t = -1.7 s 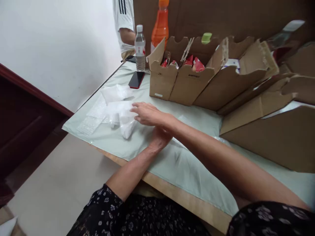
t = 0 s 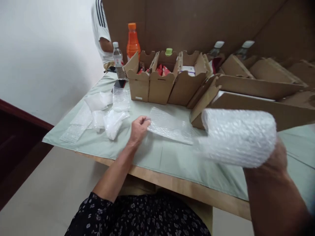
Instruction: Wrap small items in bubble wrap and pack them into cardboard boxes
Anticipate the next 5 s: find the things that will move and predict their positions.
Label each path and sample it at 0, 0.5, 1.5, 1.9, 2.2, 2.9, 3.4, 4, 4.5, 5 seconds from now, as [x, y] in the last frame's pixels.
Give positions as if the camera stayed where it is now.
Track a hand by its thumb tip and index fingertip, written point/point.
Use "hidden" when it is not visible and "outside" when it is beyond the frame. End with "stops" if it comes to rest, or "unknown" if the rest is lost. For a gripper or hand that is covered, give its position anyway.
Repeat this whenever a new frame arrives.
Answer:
long folded bubble wrap sheet: hidden [223, 172] [189, 164] [183, 162] [181, 162] [185, 159] [191, 163] [188, 162] [192, 164] [195, 168]
bubble wrap strip: [170, 126] [126, 121] stops
cardboard box with long white carton: [256, 104] [256, 104] [256, 104] [252, 111] [238, 109] stops
left hand: [148, 121]/[148, 121] [114, 123]/[100, 110] [179, 152]/[173, 150] [171, 151]/[167, 146] [167, 155]/[166, 149] [148, 152]/[151, 154] [147, 150]/[153, 147] [162, 161]/[160, 153] [185, 173]/[187, 167] [191, 172]/[195, 170]

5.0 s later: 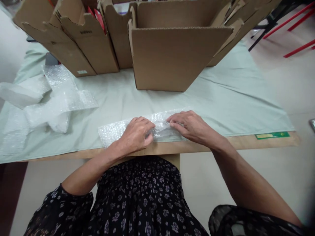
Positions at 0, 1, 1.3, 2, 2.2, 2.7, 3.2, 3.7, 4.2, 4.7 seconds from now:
long folded bubble wrap sheet: [154, 127] [149, 119] [143, 117] [144, 118] [143, 119] [143, 120] [144, 120] [151, 117] [149, 112] [148, 114]
left hand: [151, 133]/[154, 129] [97, 114]/[99, 115] [100, 111]/[98, 102] [129, 127]/[127, 113] [127, 126]/[124, 113] [120, 143]/[119, 128] [122, 145]/[119, 128] [115, 138]/[117, 126] [104, 116]/[104, 120] [107, 118]/[106, 121]

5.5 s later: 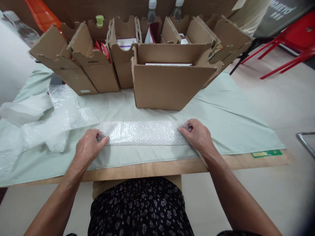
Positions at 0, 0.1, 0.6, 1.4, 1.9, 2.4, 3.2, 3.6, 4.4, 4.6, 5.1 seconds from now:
long folded bubble wrap sheet: [144, 133] [146, 134] [146, 135] [151, 137] [133, 136] [129, 132] [124, 125] [124, 124] [124, 124] [127, 128] [126, 128]
left hand: [106, 137]/[101, 138] [106, 137]/[101, 139] [105, 135]/[97, 123] [108, 137]/[110, 137] [105, 104]/[111, 102] [127, 139]/[132, 135] [120, 142]/[119, 132] [116, 142]/[112, 131] [122, 150]/[124, 145] [121, 149]/[125, 147] [122, 145]/[124, 142]
right hand: [180, 127]/[184, 127] [181, 128]/[186, 128] [186, 131]/[189, 135] [188, 152]/[185, 149] [151, 202]/[143, 168] [132, 199]/[127, 167] [138, 136]/[140, 120] [133, 136]/[133, 121] [135, 143]/[130, 144] [136, 144]/[132, 145] [136, 148]/[132, 145]

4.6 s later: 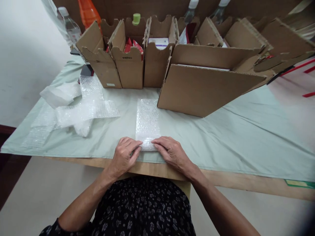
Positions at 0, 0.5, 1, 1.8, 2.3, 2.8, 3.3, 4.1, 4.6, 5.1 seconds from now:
long folded bubble wrap sheet: [148, 127] [146, 126] [147, 128] [147, 129] [148, 135] [149, 135] [147, 132] [153, 149] [178, 150] outside
left hand: [139, 146]/[143, 144] [141, 142]/[143, 140] [139, 143]/[141, 141] [141, 140]/[143, 138] [141, 146]/[142, 140] [142, 146]/[144, 136] [140, 136]/[140, 128] [152, 146]/[142, 122] [172, 125]/[176, 101] [170, 84]/[179, 78]
right hand: [155, 144]/[150, 144] [154, 147]/[150, 144] [159, 144]/[155, 138] [157, 146]/[154, 138] [156, 146]/[153, 140] [156, 146]/[153, 143] [156, 144]/[152, 135] [159, 147]/[155, 129] [184, 143]/[185, 144] outside

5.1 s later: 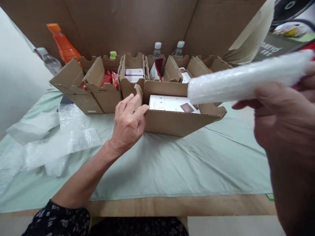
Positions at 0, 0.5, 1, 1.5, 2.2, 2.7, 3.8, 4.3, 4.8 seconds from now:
long folded bubble wrap sheet: [246, 79] [151, 88] [146, 95] [145, 99] [148, 96] [147, 97] [156, 130] [155, 128] [217, 119]
cardboard box with long white carton: [178, 111] [178, 111] [178, 111] [178, 111] [178, 111] [174, 110] [195, 142] [194, 147] [240, 158]
left hand: [141, 115]/[148, 109] [142, 112]/[149, 105] [142, 112]/[150, 103] [142, 114]/[149, 103] [146, 120]/[136, 91] [149, 121]/[146, 105] [155, 161]/[153, 143] [153, 161]/[150, 151] [185, 146]/[187, 130]
right hand: [247, 84]/[249, 78] [153, 83]/[159, 83] [140, 95]/[145, 96] [145, 100]/[149, 101] [149, 91]/[153, 93] [195, 124]/[202, 114] [202, 167]/[210, 158] unknown

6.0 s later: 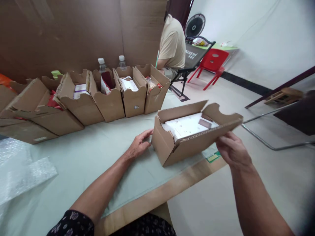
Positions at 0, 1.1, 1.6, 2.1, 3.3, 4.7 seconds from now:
cardboard box with long white carton: [192, 133] [211, 137] [209, 127] [190, 92] [174, 81] [168, 84]
cardboard box with red and gold snack packets: [154, 88] [154, 88] [154, 88] [154, 88] [154, 88] [215, 148]
left hand: [149, 144]/[154, 129] [172, 182]/[182, 165] [176, 192]/[189, 169] [175, 188]/[183, 173] [176, 181]/[182, 173] unknown
right hand: [215, 132]/[213, 127] [231, 172]/[232, 160] [190, 152]/[243, 149] [183, 108]/[212, 92] [171, 102]/[180, 89] [234, 177]/[232, 169]

